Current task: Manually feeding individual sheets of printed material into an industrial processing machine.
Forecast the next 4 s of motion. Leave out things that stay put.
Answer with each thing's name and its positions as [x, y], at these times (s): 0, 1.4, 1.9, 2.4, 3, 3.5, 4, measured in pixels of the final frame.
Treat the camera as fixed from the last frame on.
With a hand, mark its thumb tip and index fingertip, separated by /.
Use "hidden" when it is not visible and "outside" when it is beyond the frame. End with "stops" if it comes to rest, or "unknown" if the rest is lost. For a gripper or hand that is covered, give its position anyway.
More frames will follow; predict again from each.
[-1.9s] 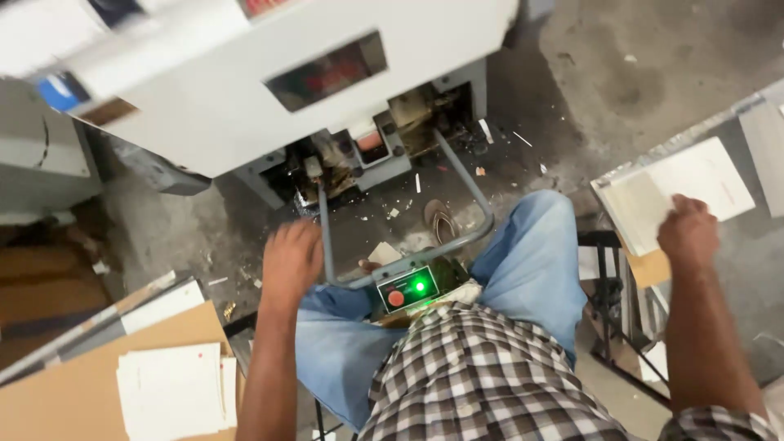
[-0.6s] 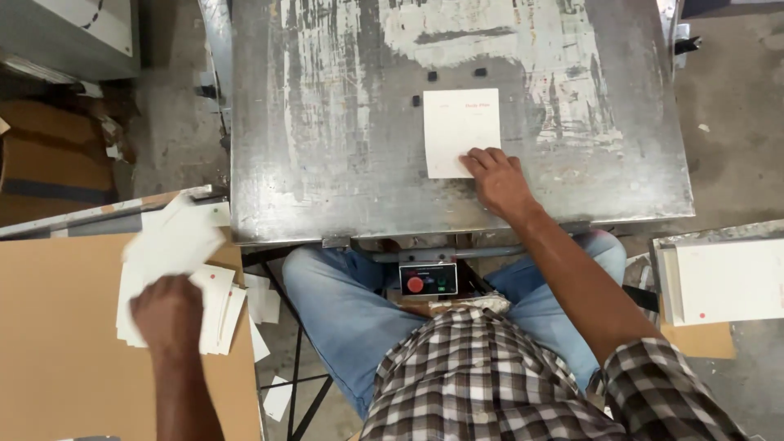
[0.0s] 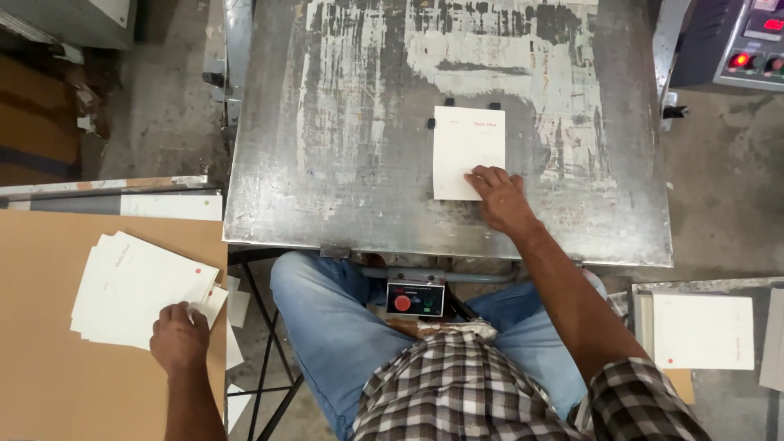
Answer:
white printed sheet: [152, 290] hidden hidden hidden [187, 304] stops
white printed sheet: [469, 152] hidden hidden hidden [495, 104] [474, 162] [487, 148]
white printed sheet: [703, 332] [703, 332] [711, 330] [700, 328] [768, 345] [679, 194] [623, 155]
right hand: [483, 203]/[471, 177] [639, 252]/[662, 240] [658, 338]/[702, 327] [657, 342]/[685, 328] [750, 357]/[753, 347] [679, 243]/[689, 241] [627, 198]/[630, 183]

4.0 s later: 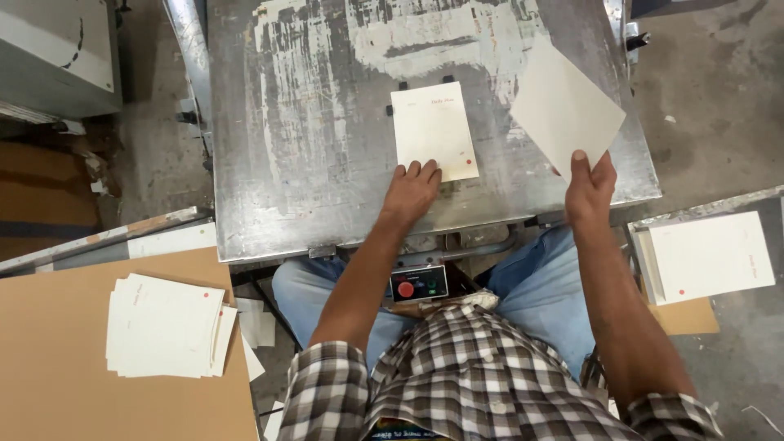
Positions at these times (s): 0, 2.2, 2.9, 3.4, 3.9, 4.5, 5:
white printed sheet: [434, 132] hidden hidden hidden [175, 311] [175, 311] hidden
white printed sheet: [566, 110] hidden hidden hidden [445, 135] [336, 188] [165, 323]
white printed sheet: [709, 256] [709, 256] [719, 263] [704, 262] [708, 259] [483, 146] [434, 127]
right hand: [574, 151]/[576, 136] [479, 170]/[482, 144] [659, 284]/[688, 268] [656, 289]/[679, 272] [703, 276]/[698, 266] [508, 191]/[492, 170] [464, 172]/[446, 154]

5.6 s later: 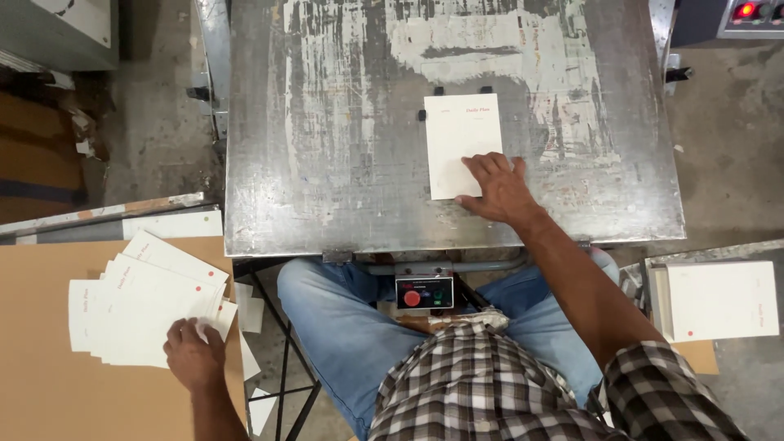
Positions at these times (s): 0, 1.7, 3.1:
white printed sheet: [464, 145] hidden [457, 180]
white printed sheet: [723, 300] [727, 301] [621, 171]
left hand: [206, 328]/[197, 323] [246, 293]/[249, 288] [413, 219]/[416, 214]
right hand: [461, 200]/[469, 161] [663, 316]/[691, 297] [620, 206]/[629, 189]

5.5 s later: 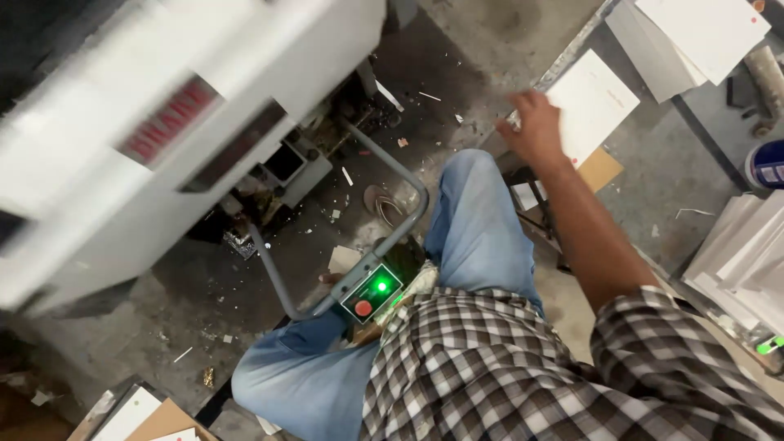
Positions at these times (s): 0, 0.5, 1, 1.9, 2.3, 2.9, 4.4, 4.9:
white printed sheet: hidden hidden hidden [239, 205] [235, 260] outside hidden hidden
white printed sheet: [584, 107] [570, 111] [570, 118] [581, 78] [329, 129] [254, 193] [216, 143] [216, 143]
right hand: [495, 125]/[508, 97] [544, 164]/[560, 124] [545, 170]/[560, 136] [574, 104]/[576, 96] [388, 152]/[368, 140] [316, 202]/[290, 200] [318, 134]/[312, 104] [537, 165]/[563, 125]

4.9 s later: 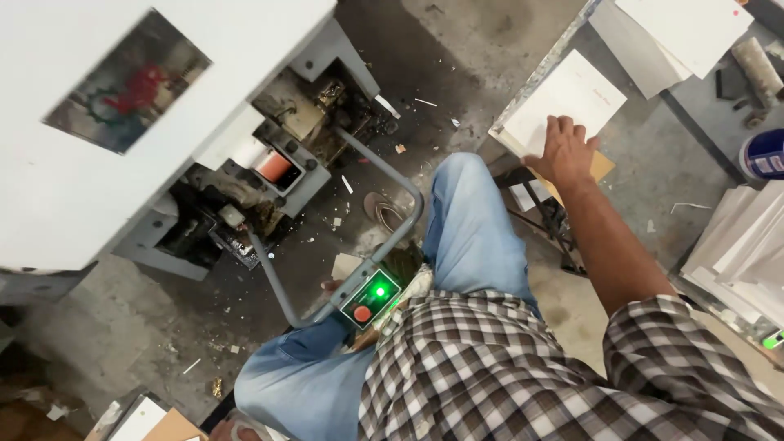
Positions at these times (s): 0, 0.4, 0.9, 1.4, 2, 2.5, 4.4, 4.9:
white printed sheet: [195, 147] [195, 147] [195, 147] [195, 147] [226, 277] outside hidden hidden
white printed sheet: [565, 107] [563, 110] [563, 116] [557, 116] [328, 126] [258, 187] hidden hidden
right hand: [524, 161]/[549, 119] [539, 161]/[552, 125] [546, 161]/[552, 133] [575, 127]/[570, 126] [378, 158]/[355, 148] [312, 205]/[282, 202] [444, 132]/[450, 108] [543, 160]/[562, 121]

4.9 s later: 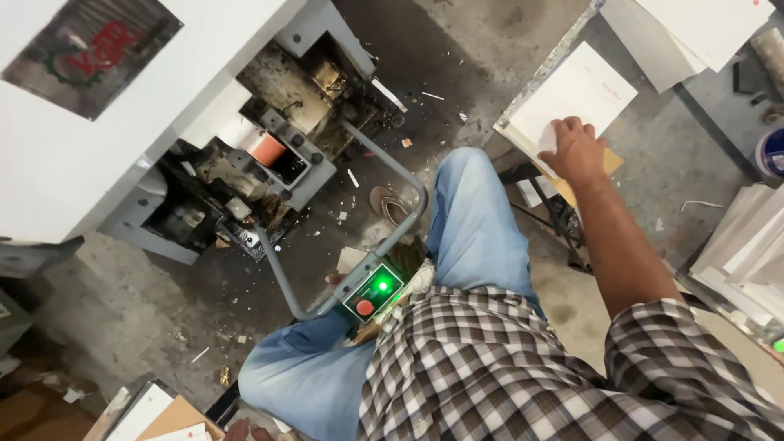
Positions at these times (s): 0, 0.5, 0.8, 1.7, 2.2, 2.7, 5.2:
white printed sheet: hidden hidden hidden [259, 228] outside outside hidden
white printed sheet: [572, 103] [571, 112] [577, 117] [328, 105] [260, 185] [259, 185] hidden
white printed sheet: hidden hidden hidden [541, 128] [541, 128] [541, 128] [572, 112]
right hand: [543, 158]/[562, 119] [552, 159]/[558, 131] [570, 150]/[563, 140] [384, 143]/[367, 126] [313, 203]/[285, 199] [309, 199]/[282, 198] [551, 160]/[559, 131]

